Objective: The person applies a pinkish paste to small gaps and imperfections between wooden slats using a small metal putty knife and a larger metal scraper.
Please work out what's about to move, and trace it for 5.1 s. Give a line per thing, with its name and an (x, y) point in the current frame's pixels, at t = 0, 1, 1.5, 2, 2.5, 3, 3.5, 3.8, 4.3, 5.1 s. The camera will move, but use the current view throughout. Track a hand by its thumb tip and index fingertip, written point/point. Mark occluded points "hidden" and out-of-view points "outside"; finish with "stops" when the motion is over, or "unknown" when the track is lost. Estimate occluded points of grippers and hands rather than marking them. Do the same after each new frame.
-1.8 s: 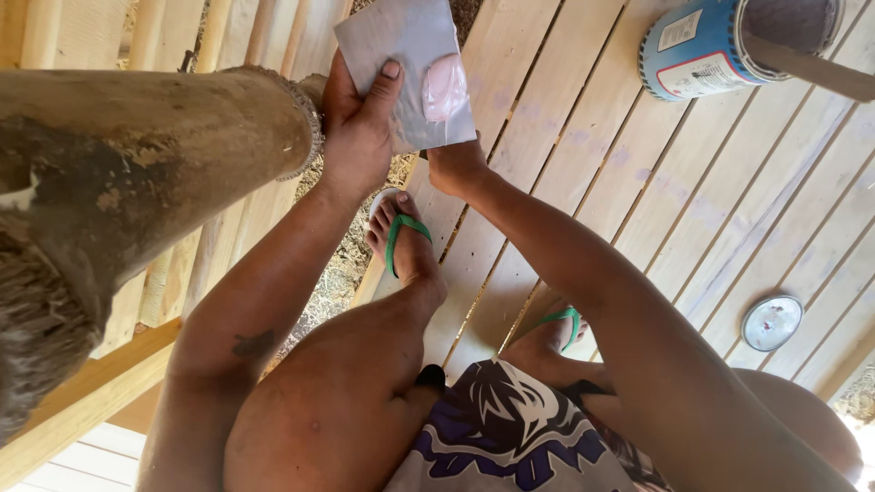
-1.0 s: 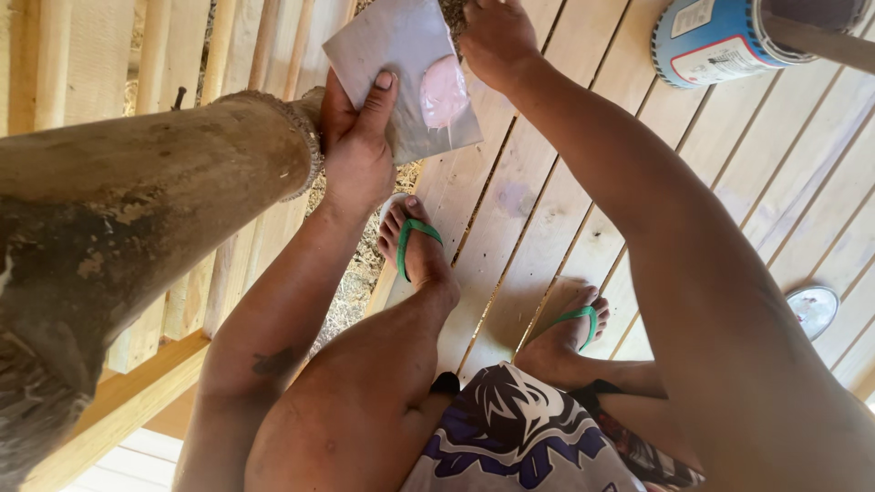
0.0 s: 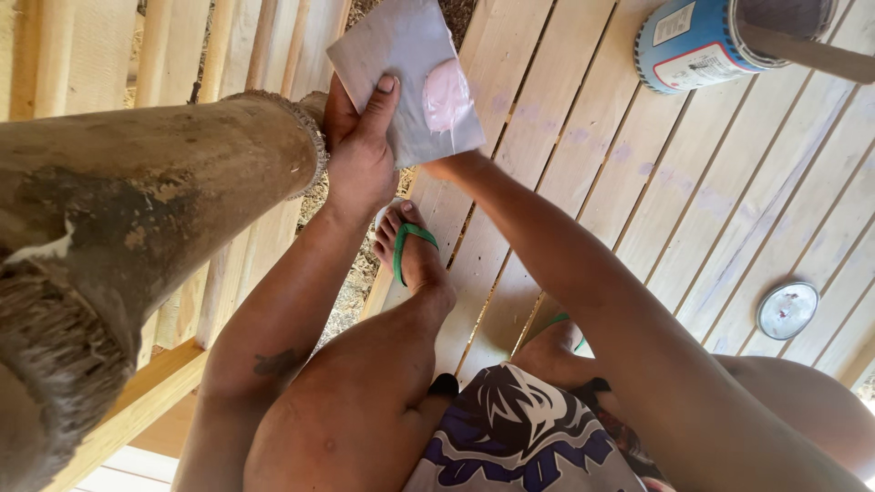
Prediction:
large metal scraper with pink putty: (407, 82) (453, 70) (564, 181) (518, 178) (389, 261) (411, 172) (423, 174) (408, 191) (392, 215) (363, 234)
small metal putty knife: hidden (579, 108) (698, 189) (567, 233) (478, 310) (457, 280) (574, 140) (546, 184) (461, 281) (434, 220)
left hand: (386, 78)/(385, 49) (429, 88)/(423, 59) (539, 168)/(554, 124) (480, 150)/(493, 103) (368, 269)/(366, 222) (391, 176)/(381, 127) (396, 169)/(388, 137) (392, 189)/(386, 156) (384, 219)/(373, 191) (343, 229)/(331, 207)
right hand: (414, 92)/(414, 74) (584, 131)/(615, 86) (744, 157)/(747, 84) (576, 208)/(569, 199) (470, 283)/(455, 283) (452, 255)/(436, 253) (594, 133)/(586, 106) (545, 188)/(538, 176) (481, 282)/(452, 283) (436, 238)/(421, 239)

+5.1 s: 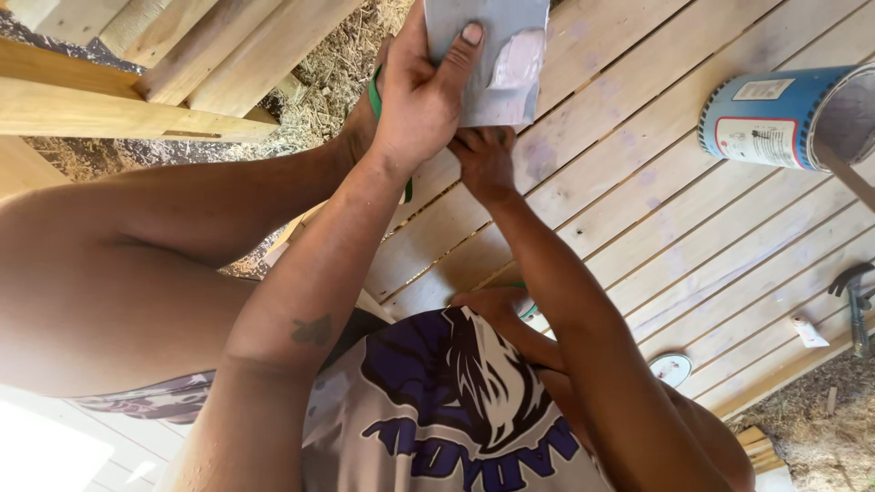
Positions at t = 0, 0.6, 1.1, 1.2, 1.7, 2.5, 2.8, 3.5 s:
large metal scraper with pink putty: (487, 55) (505, 70) (503, 71) (503, 68) (526, 84) (627, 108) (599, 122) (580, 132)
small metal putty knife: (472, 134) (485, 165) (451, 177) (468, 154) (462, 164) (741, 192) (567, 209) (491, 200)
left hand: (475, 31)/outside (495, 46)/(496, 15) (492, 44)/(493, 28) (487, 55)/(486, 20) (511, 71)/(515, 28) (618, 99)/(623, 61) (580, 85)/(570, 103) (561, 103)/(565, 90)
right hand: (463, 153)/(448, 145) (477, 188)/(458, 172) (453, 192)/(445, 178) (466, 176)/(458, 153) (455, 158)/(464, 133) (713, 217)/(708, 203) (578, 221)/(561, 204) (494, 210)/(489, 188)

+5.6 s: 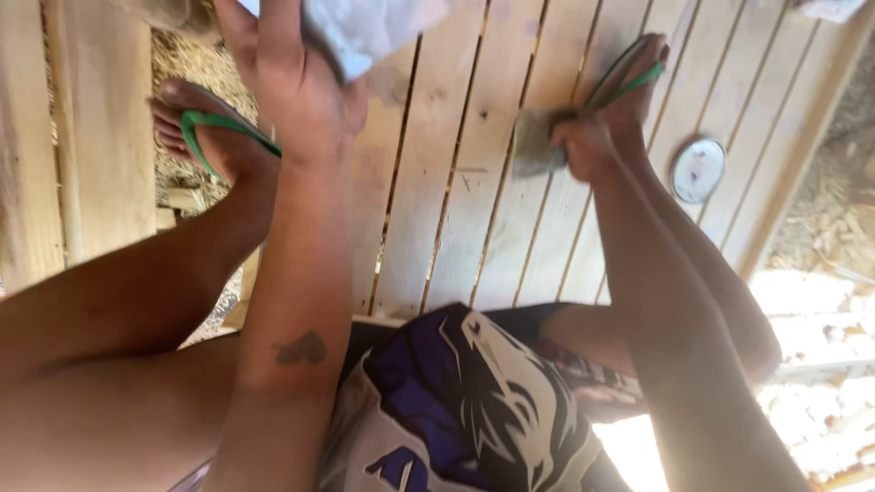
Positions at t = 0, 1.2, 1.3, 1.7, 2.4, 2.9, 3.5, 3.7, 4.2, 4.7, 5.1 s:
large metal scraper with pink putty: (362, 16) outside (404, 9) (455, 6) (396, 10) (386, 21) (390, 17) (393, 17) (397, 17) (405, 31) outside
small metal putty knife: (541, 142) (601, 39) (572, 49) (527, 56) (482, 147) (480, 143) (490, 145) (504, 98) (512, 80) (493, 135) (485, 34)
left hand: outside outside outside outside outside (348, 0)/outside outside outside (357, 2)/outside (385, 19)/outside outside
right hand: (610, 49)/(597, 13) (612, 46)/(613, 17) (577, 56)/(571, 31) (532, 77)/(506, 77) (493, 156)/(480, 143) (492, 149)/(475, 140) (501, 150)/(488, 132) (506, 117)/(495, 98) (520, 94)/(503, 80) (495, 131)/(487, 115) (489, 59)/(481, 4)

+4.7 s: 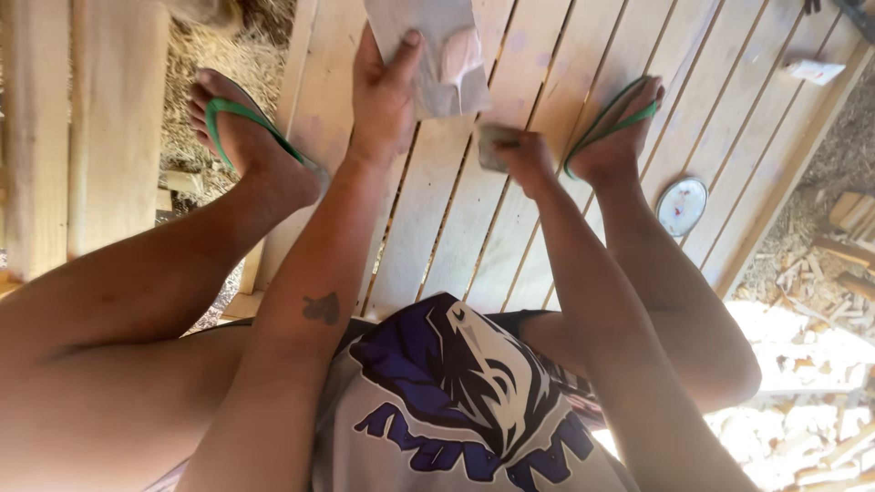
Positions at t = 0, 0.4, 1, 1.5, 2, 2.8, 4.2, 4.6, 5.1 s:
large metal scraper with pink putty: (431, 49) (415, 15) outside (353, 6) outside (372, 10) (481, 43) (484, 69) (515, 91)
small metal putty knife: (496, 146) (510, 72) (489, 59) (453, 115) (444, 122) (485, 60) (551, 83) (504, 147) (553, 56)
left hand: (413, 37)/outside (390, 19)/outside outside outside outside (345, 3)/outside (467, 33)/outside (472, 57)/(476, 15) (494, 78)/(498, 38)
right hand: (499, 143)/(492, 126) (509, 92)/(511, 47) (500, 77)/(472, 67) (461, 129)/(448, 108) (455, 133)/(440, 117) (485, 81)/(465, 40) (609, 7)/outside (545, 40)/(490, 13) outside

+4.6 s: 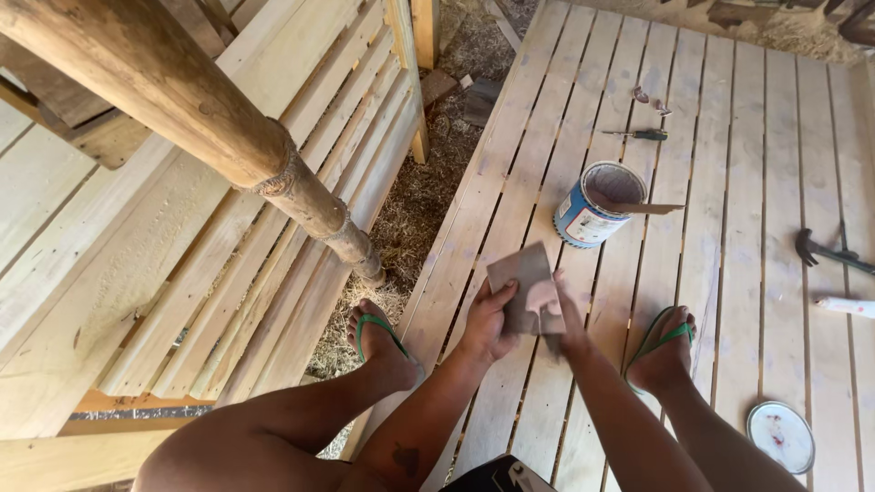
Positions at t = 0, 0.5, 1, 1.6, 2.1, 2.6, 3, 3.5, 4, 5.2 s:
large metal scraper with pink putty: (526, 290) (548, 301) (561, 324) (502, 268) (474, 248) (471, 248) (479, 246) (455, 264) (469, 274) (457, 261)
small metal putty knife: (552, 342) (575, 286) (599, 301) (576, 276) (576, 296) (554, 265) (524, 276) (489, 373) (527, 406) (506, 326)
left hand: (517, 283)/(519, 266) (533, 294)/(534, 276) (547, 307)/(548, 289) (490, 267)/(490, 252) (460, 251)/(456, 237) (460, 252)/(458, 238) (472, 254)/(470, 241) (433, 253)/(430, 243) (444, 262)/(443, 255) (445, 262)/(440, 247)
right hand: (562, 276)/(532, 268) (586, 254)/(550, 255) (619, 253)/(568, 249) (591, 277)/(586, 259) (578, 302)/(570, 282) (557, 284)/(541, 281) (537, 297)/(511, 289) (502, 383)/(485, 378) (520, 417)/(508, 407) (513, 333)/(507, 318)

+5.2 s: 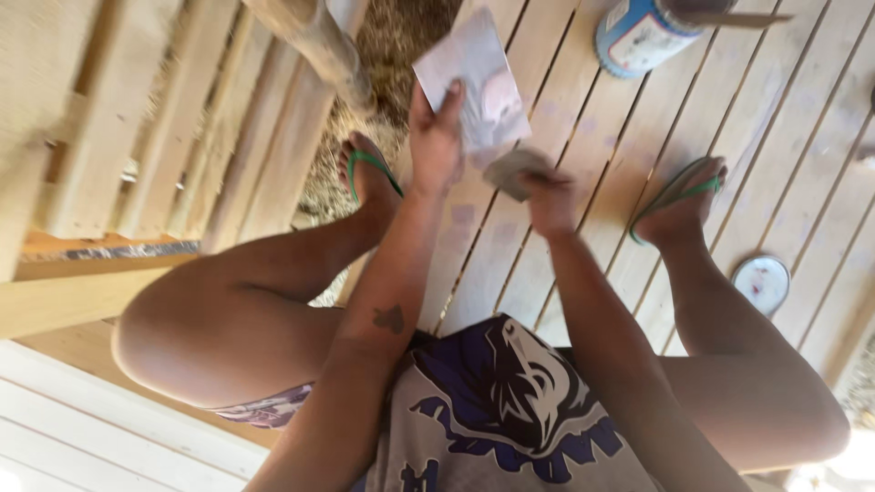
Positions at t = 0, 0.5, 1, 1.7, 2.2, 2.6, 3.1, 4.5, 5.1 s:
large metal scraper with pink putty: (473, 85) (513, 66) (741, 119) (739, 21) outside (701, 62) outside (737, 178) (734, 179)
small metal putty knife: (517, 172) (591, 120) outside outside (768, 59) (874, 136) outside (711, 234) (717, 201)
left hand: (457, 85)/(452, 63) (490, 79)/(483, 52) (718, 91)/(749, 42) (717, 1)/outside outside (680, 62)/(687, 25) outside (721, 172)/(719, 159) (719, 173)/(719, 163)
right hand: (523, 181)/(520, 164) (581, 142)/(578, 107) (874, 93)/outside outside (755, 77)/(752, 57) (853, 143)/(850, 126) outside (712, 253)/(691, 252) (727, 216)/(707, 204)

